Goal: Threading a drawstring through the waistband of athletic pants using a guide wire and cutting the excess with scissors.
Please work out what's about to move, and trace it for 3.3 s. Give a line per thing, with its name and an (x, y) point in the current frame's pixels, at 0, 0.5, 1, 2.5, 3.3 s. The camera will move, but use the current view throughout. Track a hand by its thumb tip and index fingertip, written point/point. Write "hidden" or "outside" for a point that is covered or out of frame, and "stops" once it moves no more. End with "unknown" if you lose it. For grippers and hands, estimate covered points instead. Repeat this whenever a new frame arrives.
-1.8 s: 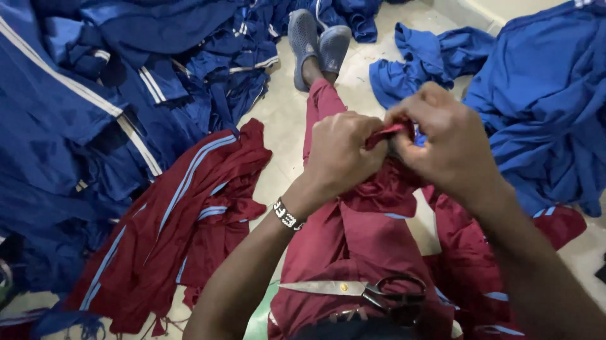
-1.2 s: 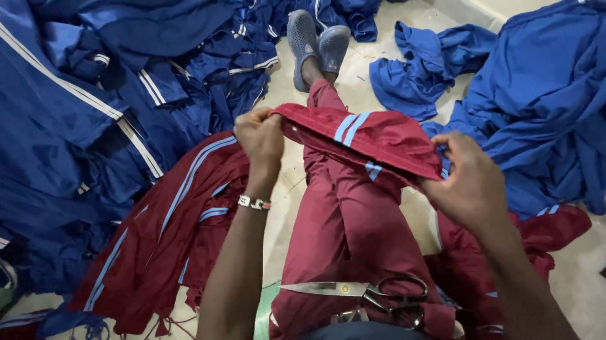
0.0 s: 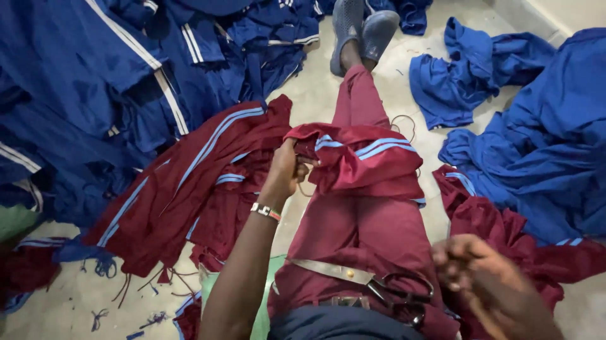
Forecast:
maroon pants with light blue stripes: (365, 162) (359, 163) (351, 169) (351, 169) (365, 165)
black-handled metal scissors: (358, 276) (358, 276) (357, 269) (332, 266) (330, 278)
maroon drawstring cord: (305, 189) (300, 191) (287, 196) (263, 205) hidden
left hand: (298, 138)/(303, 149) (310, 167)/(302, 172) (263, 171)/(272, 180) (235, 203)/(242, 206) (334, 187)/(325, 165)
right hand: (464, 271)/(453, 255) (382, 280)/(371, 302) (404, 304)/(402, 288) (363, 303)/(371, 264) (344, 242)/(355, 243)

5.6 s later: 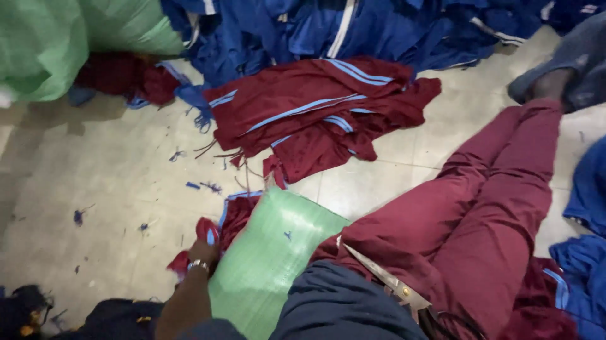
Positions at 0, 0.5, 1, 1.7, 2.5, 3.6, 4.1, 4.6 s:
maroon garment with light blue collar: (218, 231) (155, 122) (278, 31) (514, 100) (564, 197) (365, 130) outside (69, 155)
left hand: (195, 199)/(187, 201) (89, 114)/(86, 132) (169, 14)/(161, 37) outside (439, 171)/(452, 155) (324, 130)/(324, 130) outside (507, 278)/(513, 262)

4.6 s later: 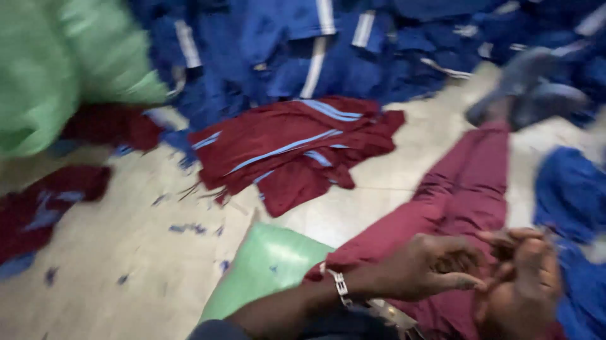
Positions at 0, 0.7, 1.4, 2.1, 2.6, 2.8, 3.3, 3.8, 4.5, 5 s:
thin metal guide wire: hidden (517, 234) (524, 226) (532, 217) (537, 220) (533, 222) (537, 223) (537, 224) (525, 232) (520, 239)
maroon drawstring cord: hidden (559, 232) (536, 230) (559, 215) (560, 212) (558, 212) (563, 211) (560, 212) (560, 215) (561, 255)
left hand: (475, 282)/(478, 267) (531, 243)/(524, 235) (480, 237)/(509, 236) (521, 221)/(528, 240) (527, 227)/(535, 241) (527, 229)/(538, 238) (528, 228)/(547, 225) (514, 230)/(537, 227) (522, 243)/(529, 225) (525, 247)/(530, 247)
right hand: (538, 244)/(519, 238) (548, 248)/(529, 238) (587, 227)/(566, 216) (554, 229)/(551, 228) (560, 228)/(547, 225) (548, 227)/(541, 225) (546, 228)/(547, 226) (545, 229)/(536, 214) (536, 233)/(531, 234) outside

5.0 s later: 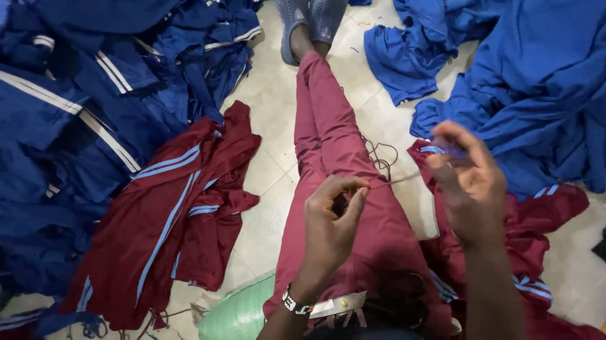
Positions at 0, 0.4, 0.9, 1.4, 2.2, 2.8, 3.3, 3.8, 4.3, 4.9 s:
thin metal guide wire: (360, 188) (407, 214) hidden hidden hidden hidden hidden hidden hidden hidden
maroon drawstring cord: (390, 180) (391, 157) (381, 163) (479, 138) (491, 117) (497, 105) (400, 150) (396, 159) (384, 168) (377, 164)
maroon pants with light blue stripes: (507, 231) (507, 231) (492, 233) (484, 128) (363, 208) (409, 82) (358, 99) (324, 74) (313, 161) (307, 145)
left hand: (367, 193)/(370, 188) (396, 218)/(393, 191) (373, 221)/(377, 214) (364, 181)/(374, 171) (358, 148)/(359, 144) (390, 16)/(380, 17) (345, 22)/(350, 8) (174, 73)/(196, 57) (320, 169)/(301, 69) (278, 188)/(257, 138)
right hand: (440, 161)/(444, 138) (429, 198)/(424, 219) (470, 246)/(485, 256) (542, 122)/(570, 136) (450, 144)/(450, 162) outside/(603, 178) (483, 150)/(507, 117) (433, 33)/outside (344, 73)/(348, 45) (346, 74)/(351, 63)

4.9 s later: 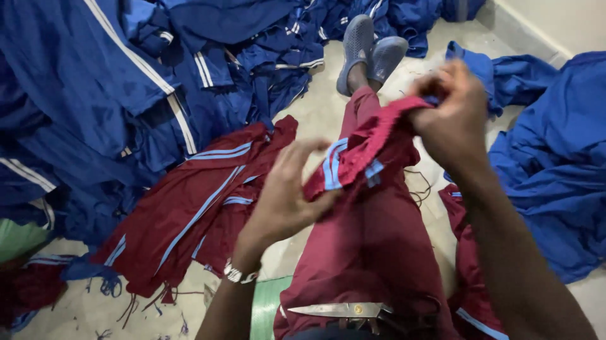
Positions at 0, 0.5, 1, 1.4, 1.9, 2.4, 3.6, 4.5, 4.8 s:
thin metal guide wire: hidden (432, 95) (404, 141) (379, 181) (391, 181) (389, 191) hidden hidden hidden
maroon pants with light blue stripes: (369, 151) (358, 189) (340, 200) (360, 219) (368, 207) (367, 208) (380, 196) (378, 191) (371, 187)
left hand: (331, 185)/(324, 141) (294, 159)/(309, 141) (290, 186)/(309, 159) (345, 196)/(373, 168) (351, 196)/(378, 168) (374, 207)/(399, 185) (355, 208)/(364, 189) (335, 212)/(351, 188) (364, 207)/(367, 202)
right hand: (407, 107)/(414, 98) (414, 152)/(433, 134) (397, 99)/(404, 124) (397, 176)/(443, 201) (405, 183)/(408, 174) (389, 186)/(374, 164) (412, 179)/(413, 178) (374, 199)/(379, 192) (374, 195)/(378, 200)

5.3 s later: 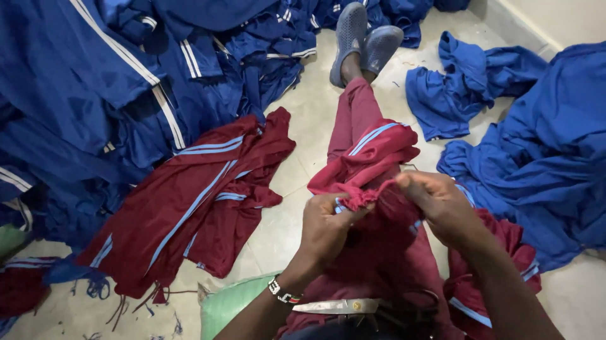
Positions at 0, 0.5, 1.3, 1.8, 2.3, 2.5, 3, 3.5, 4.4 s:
left hand: (375, 207)/(364, 219) (374, 200)/(364, 188) (354, 199)/(363, 187) (338, 211)/(361, 194) (355, 207)/(358, 210) (357, 209)/(354, 210) (382, 199)/(361, 218) (383, 203)/(352, 234) (358, 189)/(356, 178)
right hand: (412, 176)/(390, 200) (388, 208)/(394, 186) (409, 175)/(405, 181) (397, 192)/(405, 187) (394, 189)/(406, 186) (386, 190)/(396, 189) (440, 171)/(377, 190) (403, 179)/(418, 179) (380, 170)/(391, 165)

